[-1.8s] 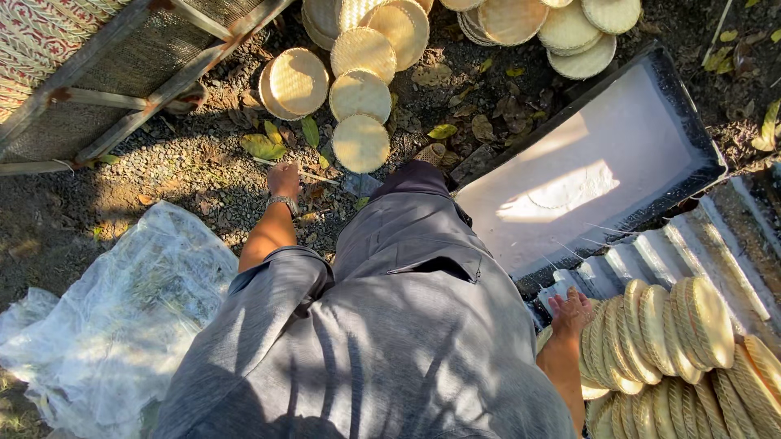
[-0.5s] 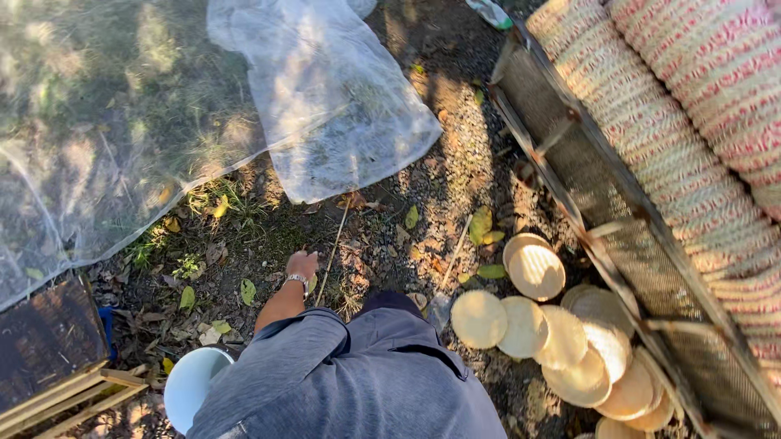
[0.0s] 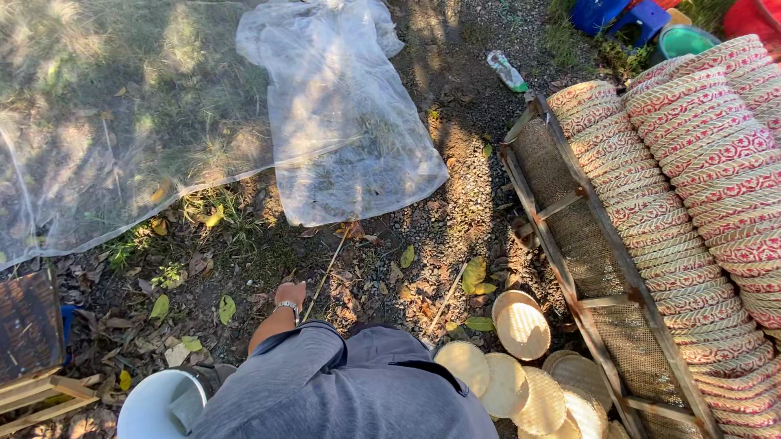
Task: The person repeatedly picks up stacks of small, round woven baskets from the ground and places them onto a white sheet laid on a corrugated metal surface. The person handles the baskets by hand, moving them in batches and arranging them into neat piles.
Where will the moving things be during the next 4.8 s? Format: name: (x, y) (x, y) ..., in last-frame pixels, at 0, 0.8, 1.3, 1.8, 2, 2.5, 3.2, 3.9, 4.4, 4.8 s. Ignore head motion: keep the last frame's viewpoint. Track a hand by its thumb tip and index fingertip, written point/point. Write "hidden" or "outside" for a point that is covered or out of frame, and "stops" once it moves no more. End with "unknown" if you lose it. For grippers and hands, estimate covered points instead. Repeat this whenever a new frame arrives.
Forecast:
stack of round woven baskets: (521, 328) (521, 328) (521, 328) (521, 328) (521, 328) (521, 328) (508, 322) (509, 344) (501, 379) (497, 366)
round woven basket: (503, 384) (503, 384) (503, 384) (503, 384) (503, 384) (503, 384) (500, 383) (522, 362) (527, 374) (517, 361)
left hand: (308, 276)/(299, 286) (357, 259)/(361, 242) (385, 260)/(373, 259) (399, 251)/(396, 244) (447, 235)/(439, 227) (511, 295)/(512, 283) (503, 304)/(504, 280) (495, 328)/(505, 313) (513, 345)/(506, 335) (505, 337)/(503, 327)

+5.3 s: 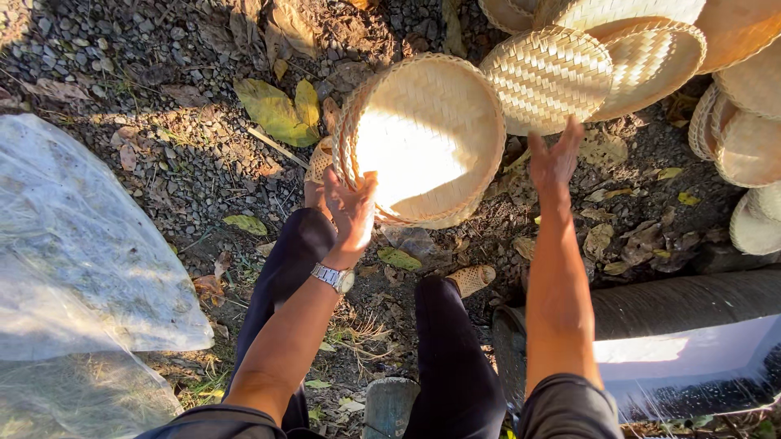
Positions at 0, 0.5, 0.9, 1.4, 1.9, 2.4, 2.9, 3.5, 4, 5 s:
stack of round woven baskets: (417, 140) (410, 122) (424, 126) (431, 128) (451, 132) (446, 130) (448, 124) (473, 128) (463, 99) (573, 261)
round woven basket: (426, 138) (420, 120) hidden hidden hidden hidden hidden hidden hidden hidden
round herringbone woven basket: (547, 80) (545, 123) (467, 138) (468, 139) (485, 148) (482, 144) (483, 134) hidden hidden hidden
small round woven basket: (442, 216) (442, 216) hidden hidden hidden hidden (547, 245) (507, 130) (482, 99) hidden
shallow woven basket: (647, 67) (647, 67) (647, 67) (647, 67) (647, 67) (647, 67) (647, 67) (647, 67) (628, 90) (632, 312)
left hand: (361, 178)/(353, 167) (373, 169)/(343, 147) (370, 172)/(337, 135) (361, 165)/(337, 125) (381, 171)/(361, 133) (379, 170)/(357, 134) (386, 165)/(361, 130) (395, 167)/(374, 135) (362, 150)/(340, 110) (453, 268)/(451, 202)
right hand: (538, 133)/(571, 115) (556, 141)/(578, 142) (503, 237)/(520, 219) (476, 188)/(468, 191) (454, 190)/(449, 194) (431, 195)/(430, 202) (556, 259)/(562, 256) (595, 200)/(610, 169) (577, 73)/(589, 77) (699, 347)/(699, 296)

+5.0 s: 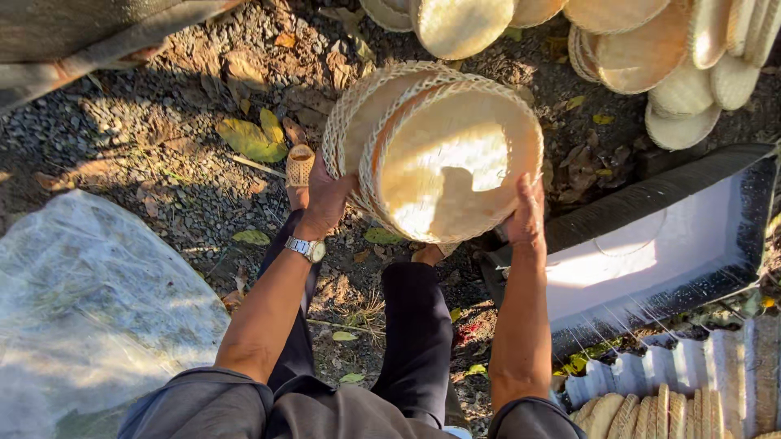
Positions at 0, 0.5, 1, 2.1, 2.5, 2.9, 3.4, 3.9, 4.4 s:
stack of round woven baskets: (442, 154) (535, 230) (628, 352) (562, 295) (560, 275) (562, 262) (556, 251) (544, 249) (529, 260)
left hand: (358, 175)/(346, 136) (489, 239)/(481, 189) (644, 345)/(645, 317) (653, 263)/(656, 252) (592, 262)/(604, 255) (571, 257)/(590, 254) (567, 253)/(590, 245) (558, 236)/(566, 230) (586, 219)/(599, 208)
right hand: (516, 174)/(527, 150) (573, 271)/(563, 246) (599, 385)/(595, 371) (555, 321)/(538, 326) (534, 287)/(526, 296) (543, 277)/(536, 279) (539, 268)/(532, 260) (526, 266)/(517, 257) (522, 282)/(509, 294)

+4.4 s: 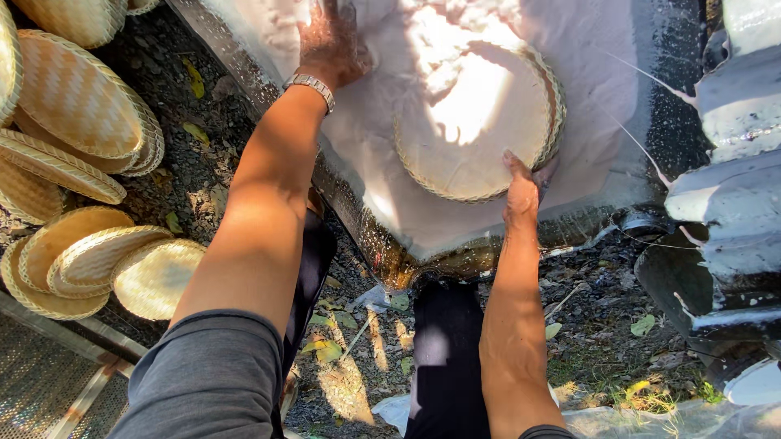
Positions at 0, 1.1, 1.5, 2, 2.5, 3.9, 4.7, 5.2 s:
stack of round woven baskets: (478, 119) (454, 195) (401, 68) hidden hidden hidden hidden hidden
left hand: (365, 55)/(347, 7) (444, 264)/(447, 250) (434, 431)/(432, 320) unknown
right hand: (506, 160)/(547, 155) (484, 235)/(555, 242) unknown

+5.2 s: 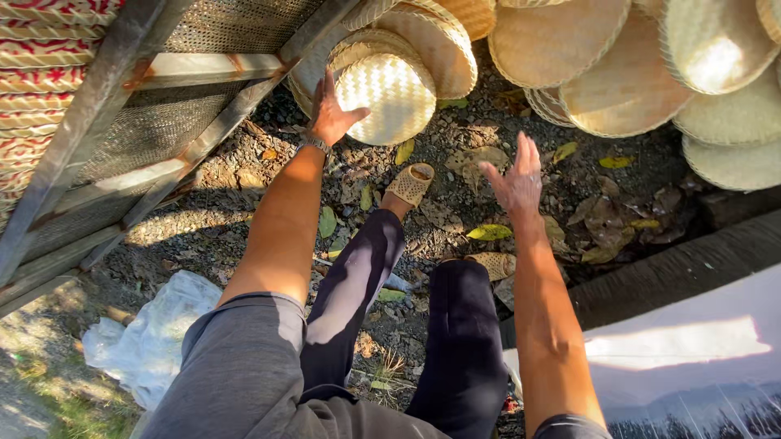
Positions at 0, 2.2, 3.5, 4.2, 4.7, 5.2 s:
second stack of round woven baskets: (384, 83) (506, 148) (555, 214) (561, 226) (564, 208) (560, 196)
small round woven basket: (383, 99) (454, 133) (468, 144) (454, 142) (400, 80) (423, 60)
left hand: (371, 112)/(323, 64) (432, 30)/(435, 22) (507, 194)/(509, 161) (421, 135)/(391, 115) (364, 91)/(360, 84) (377, 109)/(403, 72)
right hand: (479, 162)/(526, 130) (490, 178)/(540, 178) (602, 291)/(591, 252) (545, 277)/(555, 270) (551, 254)/(576, 238) (547, 246)/(576, 232)

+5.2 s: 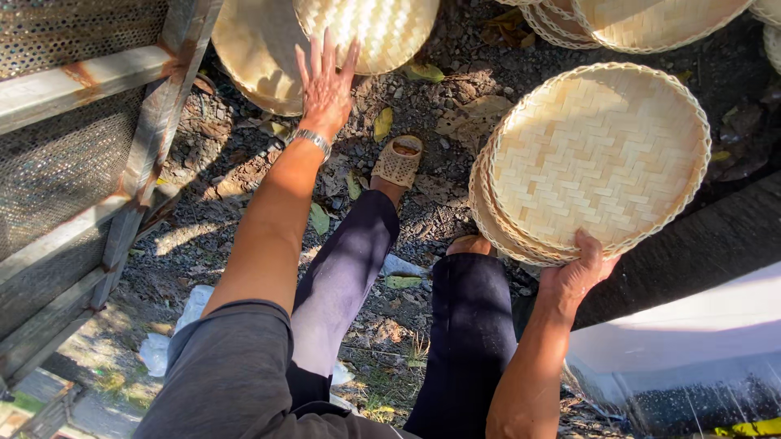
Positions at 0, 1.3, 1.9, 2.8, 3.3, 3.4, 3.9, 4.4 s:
second stack of round woven baskets: (592, 162) (693, 284) (651, 259) (662, 298) (697, 355) (725, 381) outside hidden
left hand: (334, 84)/(353, 27) (732, 372)/(779, 350) (731, 328)/(770, 313) (746, 327)/(768, 301) (700, 260)/(708, 222) (648, 237)/(654, 190) (549, 260)/(539, 207) (611, 315)/(590, 260)
right hand: (580, 238)/(621, 208) (668, 314)/(665, 314) (628, 283)/(632, 276) (645, 332)/(640, 326) (687, 383)/(700, 402) (710, 404)/(748, 433) outside outside

